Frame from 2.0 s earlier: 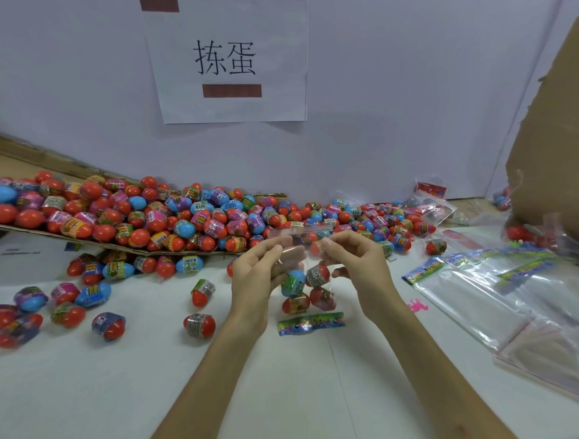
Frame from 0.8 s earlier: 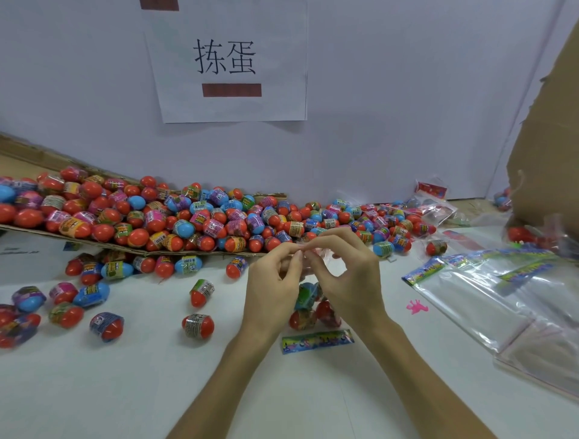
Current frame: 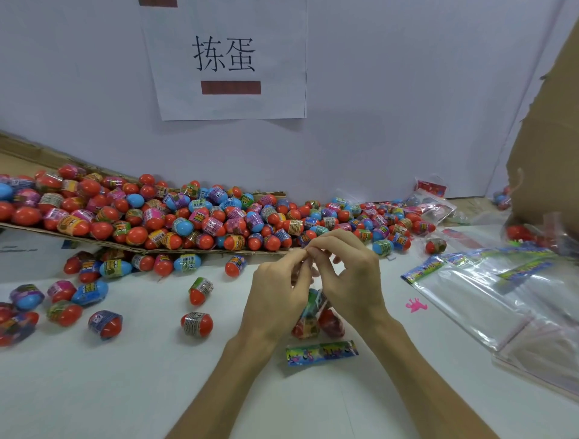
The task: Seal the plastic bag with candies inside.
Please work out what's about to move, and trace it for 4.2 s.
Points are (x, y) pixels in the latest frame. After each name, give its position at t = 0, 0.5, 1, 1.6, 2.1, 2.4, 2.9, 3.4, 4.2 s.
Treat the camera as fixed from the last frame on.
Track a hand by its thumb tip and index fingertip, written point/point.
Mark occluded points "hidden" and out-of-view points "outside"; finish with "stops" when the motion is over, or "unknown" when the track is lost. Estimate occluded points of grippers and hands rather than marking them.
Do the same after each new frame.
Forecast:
clear plastic bag with four candy eggs: (317, 319) (312, 309) (273, 285) (276, 284) (281, 287) (288, 288) (298, 274) (304, 266) (312, 270)
left hand: (307, 258)/(316, 252) (301, 254)/(312, 253) (237, 242)/(252, 241) (245, 241)/(257, 239) (250, 240)/(263, 236) (259, 238)/(270, 232) (293, 249)/(296, 241) (283, 232)/(298, 224) (304, 248)/(311, 225)
right hand: (315, 249)/(311, 247) (344, 228)/(341, 231) (360, 241)/(350, 237) (385, 228)/(390, 215) (363, 233)/(377, 212) (301, 259)/(299, 259) (317, 245)/(309, 245) (325, 237)/(312, 232) (325, 235)/(316, 230)

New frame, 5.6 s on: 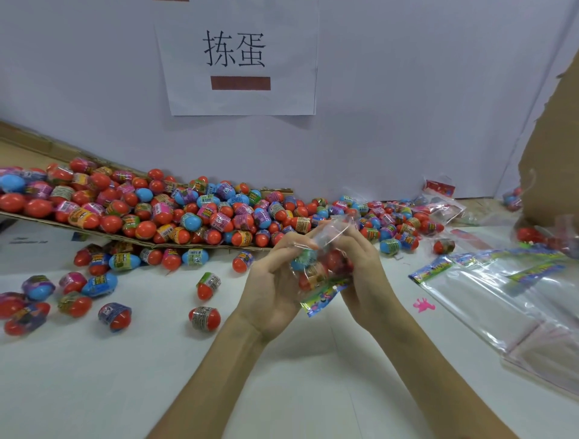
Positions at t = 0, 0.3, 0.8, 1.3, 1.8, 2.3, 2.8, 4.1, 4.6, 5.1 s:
clear plastic bag with four candy eggs: (321, 268) (326, 269) (326, 276) (326, 280) (325, 278) (321, 269) (309, 260) (302, 258) (298, 261) (303, 269)
left hand: (305, 244)/(316, 245) (307, 253)/(313, 263) (304, 260)/(308, 270) (295, 252)/(301, 268) (293, 244)/(296, 269) (321, 274)/(299, 261) (310, 272)/(299, 221) (301, 244)/(301, 234) (294, 242)/(291, 239) (298, 252)/(292, 242)
right hand: (326, 233)/(317, 226) (328, 244)/(323, 212) (342, 245)/(337, 237) (347, 255)/(350, 254) (347, 255)/(350, 259) (338, 240)/(338, 248) (326, 237)/(307, 219) (320, 242)/(323, 238) (333, 234)/(333, 225) (321, 239)/(322, 249)

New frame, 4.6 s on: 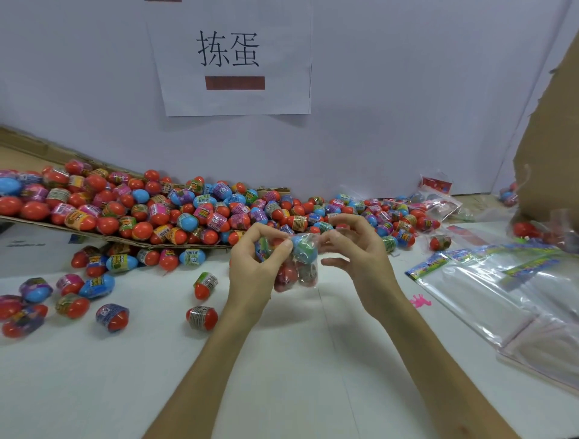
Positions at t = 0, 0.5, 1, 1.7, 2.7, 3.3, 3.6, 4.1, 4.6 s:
clear plastic bag with four candy eggs: (294, 259) (299, 267) (313, 281) (291, 246) (310, 248) (300, 254) (302, 256) (304, 262) (300, 261)
left hand: (289, 240)/(286, 238) (294, 251)/(288, 240) (310, 252)/(312, 248) (265, 233)/(274, 231) (306, 250)/(302, 225) (286, 235)/(288, 232) (280, 231)/(285, 227) (292, 237)/(293, 231) (304, 248)/(303, 238)
right hand: (328, 232)/(328, 223) (317, 237)/(318, 247) (314, 243)/(315, 241) (302, 247)/(307, 231) (323, 231)/(323, 230) (320, 235)/(316, 235) (327, 227)/(321, 228) (309, 241)/(311, 239) (317, 245)/(311, 234)

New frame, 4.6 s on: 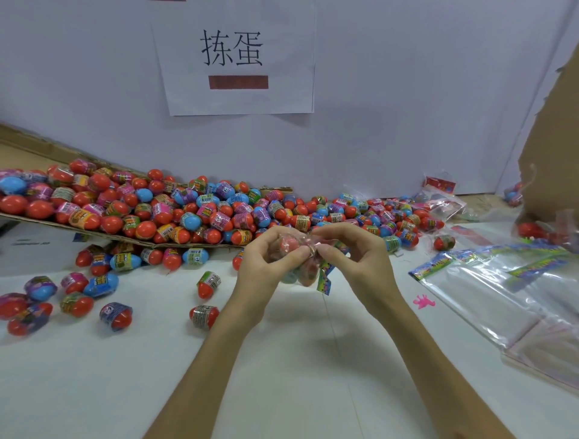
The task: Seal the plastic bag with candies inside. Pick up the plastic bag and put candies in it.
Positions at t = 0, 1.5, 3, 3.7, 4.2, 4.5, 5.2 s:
clear plastic bag with four candy eggs: (303, 261) (303, 263) (298, 283) (536, 114) hidden hidden hidden
red candy egg with yellow-orange label: hidden hidden hidden (327, 241) (327, 241) (325, 240) (401, 247)
red candy egg with brown label: hidden hidden hidden (290, 261) (290, 261) (290, 259) (302, 263)
left hand: (307, 248)/(306, 238) (310, 258)/(311, 248) (295, 238)/(302, 239) (271, 237)/(290, 243) (280, 255)/(276, 238) (287, 261)/(284, 242) (307, 264)/(311, 255)
right hand: (320, 244)/(314, 234) (319, 244)/(314, 245) (308, 255)/(303, 251) (395, 223)/(389, 214) (353, 251)/(348, 239) (323, 246)/(331, 214) (395, 245)/(389, 251)

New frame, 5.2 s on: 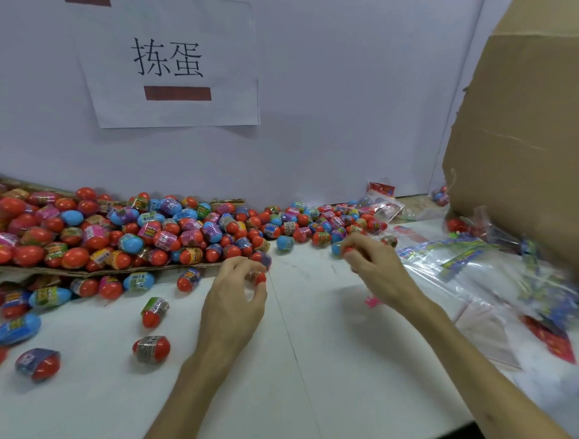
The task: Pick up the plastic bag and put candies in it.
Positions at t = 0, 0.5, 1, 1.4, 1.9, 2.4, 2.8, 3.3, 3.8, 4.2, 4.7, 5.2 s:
clear plastic bag with colorful header: (434, 291) (415, 284) (409, 274) (278, 230) (214, 243) (209, 247) (195, 248) (190, 259) (220, 250) (227, 253) (228, 249) (208, 257)
red candy egg with yellow-orange label: (348, 253) (419, 297) (408, 285) (303, 245) (294, 262) (287, 266) (270, 250) (262, 252) (258, 261) (250, 263) (249, 257) (226, 262)
red candy egg with magenta label: hidden hidden hidden hidden (303, 280) (298, 284) (301, 278) (298, 265) (285, 273) (284, 274) (280, 271) (266, 253)
left hand: (262, 278)/(265, 267) (261, 281)/(267, 277) (262, 275)/(272, 274) (299, 261)/(291, 243) (234, 259)/(244, 250) (232, 254)/(236, 256) (227, 251)/(229, 252) (217, 249)/(227, 249) (240, 252)/(257, 251) (241, 251)/(265, 251) (246, 253)/(262, 250) (221, 247)/(238, 246)
right hand: (344, 251)/(339, 257) (396, 304)/(407, 299) (394, 287)/(393, 294) (282, 242)/(281, 243) (288, 238)/(279, 255) (277, 252)/(274, 261) (271, 249)/(275, 237) (263, 251)/(275, 240) (245, 267)/(257, 252) (247, 263)/(253, 258) (249, 270)/(257, 253) (256, 256)/(269, 240)

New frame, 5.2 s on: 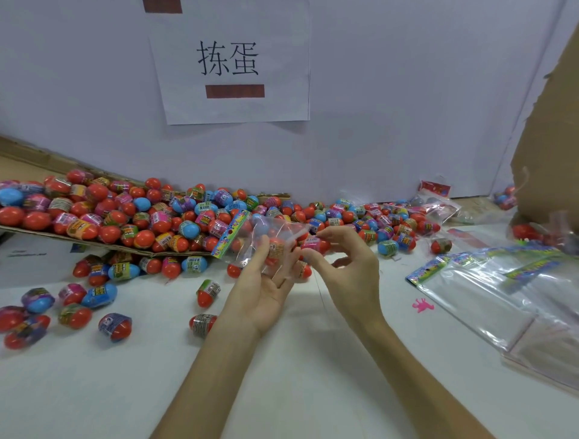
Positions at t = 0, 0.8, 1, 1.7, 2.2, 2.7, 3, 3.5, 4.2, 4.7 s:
clear plastic bag with colorful header: (261, 244) (277, 239) (267, 241) (264, 242) (261, 239) (278, 241) (263, 244) (258, 244) (249, 240) (269, 242)
red candy egg with yellow-orange label: (274, 252) (265, 247) (252, 247) (247, 246) (247, 245) (263, 248) (244, 251) (241, 251) (234, 248) (253, 249)
red candy egg with magenta label: (314, 245) (291, 252) (272, 250) (267, 252) (263, 246) (275, 246) (258, 249) (255, 249) (247, 246) (268, 251)
blue candy egg with yellow-green label: (388, 247) (388, 247) (388, 247) (376, 253) (294, 256) (300, 239) (272, 237) (267, 235) (257, 233) (278, 235)
red candy egg with brown label: (301, 270) (301, 270) (301, 270) (301, 270) hidden hidden hidden (300, 265) (303, 243) (298, 250)
left hand: (270, 237)/(285, 238) (290, 241)/(310, 246) (276, 236)/(296, 241) (274, 237)/(292, 240) (272, 236)/(294, 241) (296, 244)/(310, 251) (281, 241)/(293, 248) (277, 241)/(290, 244) (269, 236)/(279, 237) (292, 244)/(309, 248)
right hand: (303, 248)/(317, 234) (294, 266)/(288, 247) (312, 254)/(298, 241) (372, 254)/(368, 239) (295, 258)/(295, 240) (302, 252)/(310, 254) (297, 268)/(282, 250) (302, 270)/(301, 250) (309, 250)/(312, 238) (299, 255)/(301, 249)

